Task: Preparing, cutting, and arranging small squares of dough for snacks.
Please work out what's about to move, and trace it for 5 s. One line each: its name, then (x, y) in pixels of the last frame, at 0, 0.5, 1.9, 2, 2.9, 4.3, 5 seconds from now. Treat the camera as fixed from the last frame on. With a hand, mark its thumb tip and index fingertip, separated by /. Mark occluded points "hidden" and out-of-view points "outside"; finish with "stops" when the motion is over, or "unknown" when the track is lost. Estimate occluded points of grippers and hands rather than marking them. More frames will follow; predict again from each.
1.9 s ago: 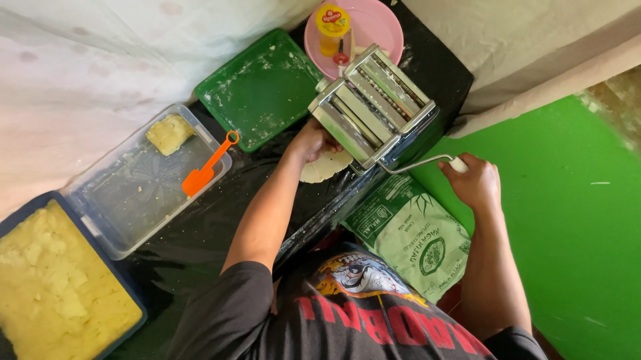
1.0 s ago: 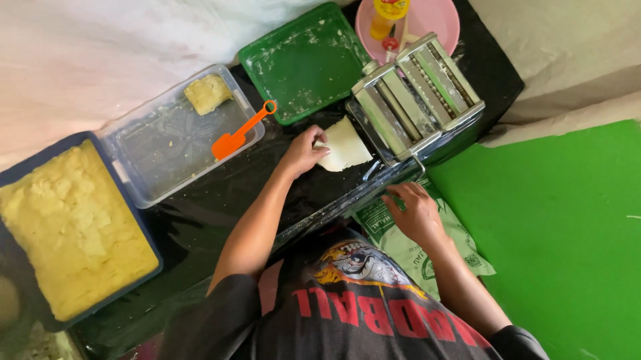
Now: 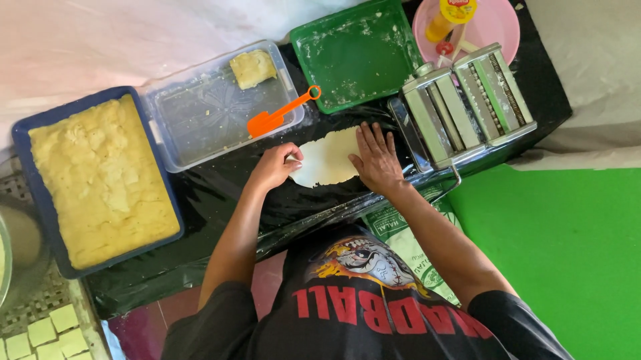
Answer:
pale dough sheet: (329, 158) (329, 158) (312, 164) (310, 163) (313, 165) (302, 164) (311, 165)
left hand: (301, 165)/(299, 159) (299, 164)/(298, 157) (295, 161)/(291, 160) (293, 163)/(289, 160) (306, 179)/(296, 152) (299, 188)/(293, 172) (292, 177)/(289, 159)
right hand: (351, 157)/(360, 128) (353, 160)/(364, 131) (301, 188)/(298, 184) (301, 187)/(298, 182) (393, 133)/(399, 118) (323, 181)/(318, 168) (382, 131)/(382, 132)

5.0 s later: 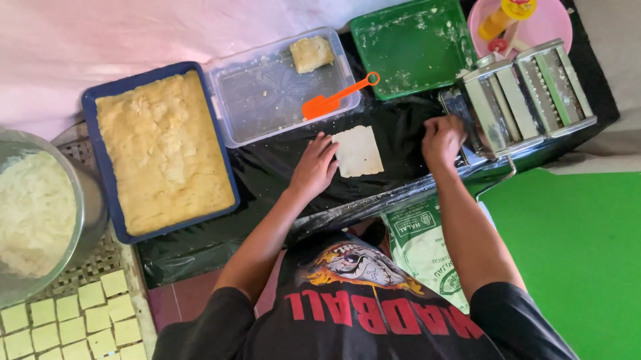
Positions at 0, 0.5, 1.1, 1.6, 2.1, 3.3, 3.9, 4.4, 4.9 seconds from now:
pale dough sheet: (358, 152) (348, 144) (346, 145) (344, 148) (350, 146) (508, 120) (502, 124) (512, 122) (481, 121)
pasta machine crank with white grip: (484, 213) (484, 213) (484, 213) (484, 213) (484, 213) (456, 229) (497, 254) (573, 229) (463, 225)
left hand: (337, 162)/(337, 144) (347, 178)/(345, 151) (347, 171)/(346, 146) (326, 146)/(333, 130) (340, 147)/(357, 117) (511, 113)/(530, 117) (510, 116)/(529, 120) (475, 85)/(480, 80) (436, 120)/(449, 128)
right hand: (429, 124)/(429, 125) (353, 166)/(358, 149) (360, 158)/(366, 140) (357, 147)/(368, 136) (360, 147)/(357, 140) (447, 224)/(454, 229) (479, 242)/(490, 250) (551, 213)/(566, 226) (451, 217)/(452, 227)

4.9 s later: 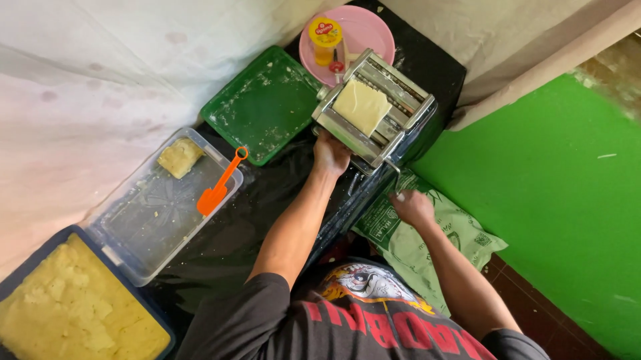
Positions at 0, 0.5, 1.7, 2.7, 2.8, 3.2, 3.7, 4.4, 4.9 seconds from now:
pale dough sheet: (362, 107) (356, 114) (326, 151) (310, 164) (306, 172) (287, 192) (283, 224) (281, 219) (275, 221)
pasta machine crank with white grip: (403, 197) (436, 202) (461, 164) (461, 164) (455, 169) (470, 192) stops
left hand: (327, 125)/(340, 126) (329, 133)/(332, 126) (312, 166)/(309, 149) (297, 172)/(296, 158) (293, 174)/(294, 159) (277, 192)/(280, 177) (251, 249)/(255, 236) (255, 259)/(240, 248) (268, 256)/(253, 243)
right hand: (390, 195)/(398, 203) (416, 199)/(437, 205) (441, 159)/(459, 159) (436, 162)/(461, 159) (436, 162)/(460, 145) (336, 188)/(309, 208) (310, 195)/(308, 192) (297, 245)/(279, 227) (282, 247)/(266, 223)

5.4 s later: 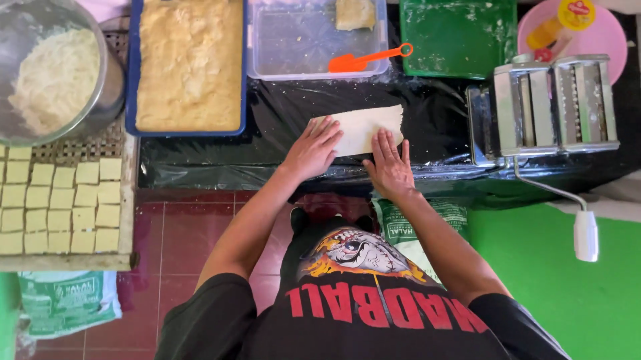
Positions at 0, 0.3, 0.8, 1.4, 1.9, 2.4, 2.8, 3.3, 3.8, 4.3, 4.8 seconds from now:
orange plastic spatula: (367, 59) (367, 59) (367, 59) (367, 59) (367, 59) (367, 59) (367, 59) (370, 53) (344, 132) (330, 137) (334, 137)
left hand: (334, 154)/(341, 134) (346, 167)/(351, 140) (346, 167)/(348, 144) (349, 164)/(349, 144) (354, 163)/(354, 140) (354, 159)/(353, 131) (336, 148)/(336, 124) (308, 153)/(306, 128) stops
right hand: (365, 162)/(377, 135) (365, 159)/(380, 133) (373, 155)/(381, 134) (380, 161)/(386, 141) (375, 147)/(382, 122) (368, 151)/(378, 122) (371, 78)/(371, 67) (376, 62)/(364, 37) (342, 134)/(340, 129) (327, 139)/(328, 136) (329, 139)/(329, 136)

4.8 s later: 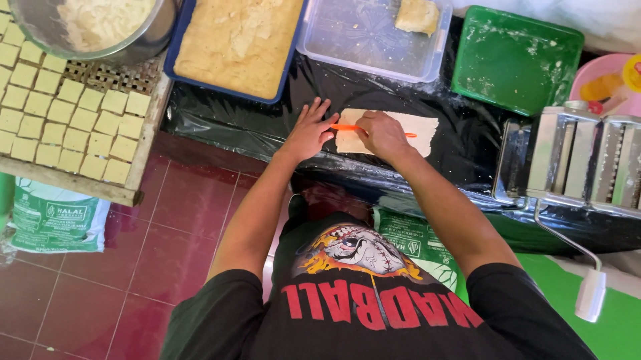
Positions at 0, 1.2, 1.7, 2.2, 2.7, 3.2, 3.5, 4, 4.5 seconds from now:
orange plastic spatula: (366, 130) (477, 146) (431, 134) (473, 144) (450, 139) (416, 136) (394, 134) (364, 130) (372, 114)
right hand: (357, 132)/(358, 128) (472, 145)/(472, 141) (422, 134)/(423, 131) (462, 142)/(461, 141) (442, 139)/(440, 136) (407, 138)/(405, 134) (386, 136)/(383, 134) (362, 133)/(355, 129) (363, 115)/(362, 112)

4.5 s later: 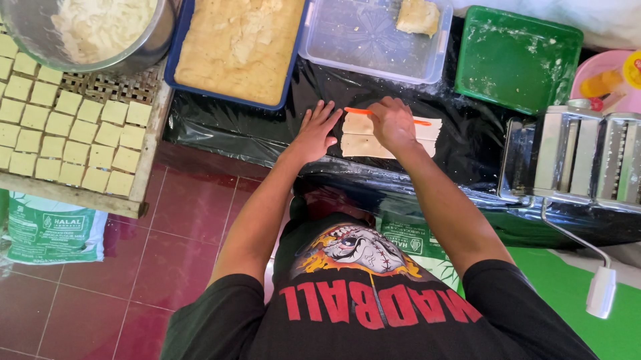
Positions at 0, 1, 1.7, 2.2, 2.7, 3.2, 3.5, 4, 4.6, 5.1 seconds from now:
orange plastic spatula: (381, 115) (379, 113) (414, 116) (453, 118) (486, 123) (394, 151) (374, 153) (373, 153) (378, 153) (401, 155)
right hand: (371, 116)/(370, 113) (371, 116)/(367, 112) (404, 117)/(402, 113) (443, 120)/(440, 116) (480, 121)/(475, 119) (385, 150)/(384, 146) (364, 155)/(364, 150) (361, 155)/(361, 152) (371, 154)/(368, 151) (390, 155)/(389, 151)

